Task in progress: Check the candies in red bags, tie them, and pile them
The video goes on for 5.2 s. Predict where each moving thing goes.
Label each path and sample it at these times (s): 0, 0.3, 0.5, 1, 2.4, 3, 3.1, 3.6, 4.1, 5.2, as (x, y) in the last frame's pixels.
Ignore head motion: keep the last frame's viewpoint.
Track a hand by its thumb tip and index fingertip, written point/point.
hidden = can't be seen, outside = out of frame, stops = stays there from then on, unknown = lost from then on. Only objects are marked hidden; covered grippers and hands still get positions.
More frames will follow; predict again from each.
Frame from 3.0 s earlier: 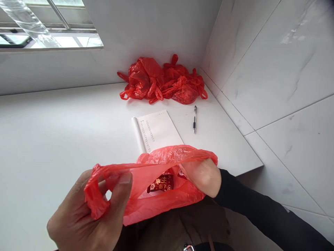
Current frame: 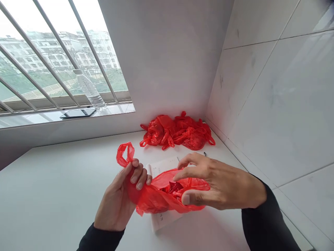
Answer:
red plastic bag of candies: (167, 194) (167, 193) (166, 195) (167, 204) (168, 205) (166, 189) (164, 183) (165, 168) (165, 170) (167, 174)
left hand: (135, 165)/(137, 168) (137, 165)/(138, 165) (140, 166)/(147, 170) (167, 197)/(164, 214) (151, 182)/(153, 180) (144, 175)/(147, 159) (141, 172)/(146, 160) (138, 165)/(152, 163) (145, 165)/(142, 182) (146, 163)/(144, 183)
right hand: (182, 206)/(175, 183) (185, 192)/(187, 189) (190, 162)/(195, 163) (160, 194)/(151, 173) (162, 182)/(160, 185) (169, 156)/(169, 156) (173, 151)/(173, 151) (180, 141)/(178, 141) (180, 144)/(186, 142) (180, 146)/(186, 148)

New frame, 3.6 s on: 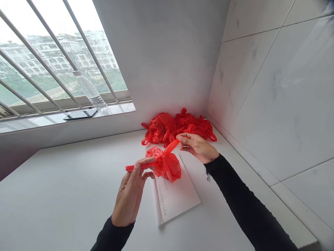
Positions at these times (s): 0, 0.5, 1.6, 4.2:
left hand: (139, 163)/(153, 160) (146, 162)/(144, 179) (147, 161)/(146, 180) outside
right hand: (179, 138)/(177, 138) (180, 141)/(186, 139) (180, 143)/(186, 145) unknown

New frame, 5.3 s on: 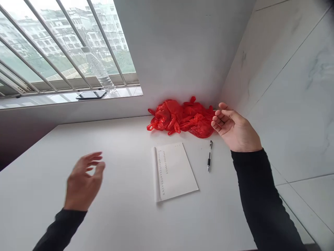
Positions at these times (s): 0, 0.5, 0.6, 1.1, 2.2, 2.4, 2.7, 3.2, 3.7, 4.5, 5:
red plastic bag of candies: (161, 119) (161, 119) (161, 119) (161, 119) (161, 119) (161, 119) (160, 119) (155, 123) (159, 139) (177, 174) (171, 170)
left hand: (117, 154)/(114, 151) (148, 141)/(147, 139) (150, 142)/(149, 140) (150, 143)/(149, 141) (149, 142)/(147, 139) (149, 138)/(144, 134) (150, 130)/(148, 130) (141, 124)/(143, 124) (154, 129)/(157, 135) (165, 161)/(169, 162) (161, 162)/(164, 163)
right hand: (222, 111)/(222, 106) (219, 109)/(217, 105) (218, 109)/(216, 105) (220, 107)/(219, 106) (212, 117)/(214, 113) (215, 119)/(217, 115) (210, 119)/(214, 119) (189, 123)/(188, 123) (161, 145)/(164, 140) (175, 142)/(177, 144) (172, 158)/(172, 156)

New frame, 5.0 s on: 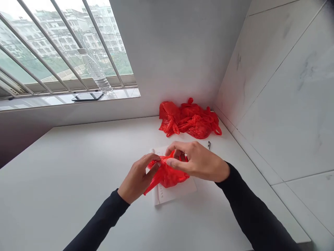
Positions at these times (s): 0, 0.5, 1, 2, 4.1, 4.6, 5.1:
red plastic bag of candies: (170, 173) (162, 166) (165, 175) (159, 157) (156, 178) stops
left hand: (159, 164)/(162, 165) (145, 157)/(145, 159) (158, 166)/(159, 164) (136, 150)/(134, 151) (143, 173)/(140, 183) (137, 168)/(131, 191) unknown
right hand: (170, 160)/(170, 159) (180, 152)/(182, 154) (165, 162)/(166, 159) (180, 147)/(183, 146) (175, 175)/(170, 176) (168, 168)/(163, 168) (174, 166)/(172, 167)

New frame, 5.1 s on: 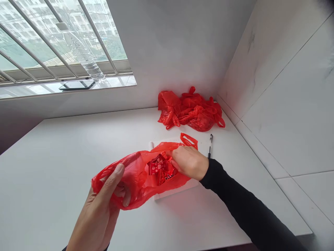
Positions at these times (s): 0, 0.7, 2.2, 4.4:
red plastic bag of candies: (154, 173) (158, 171) (154, 174) (175, 187)
right hand: (174, 160)/(171, 161) (182, 158)/(182, 160) (173, 168)/(161, 163) (180, 170)/(163, 158)

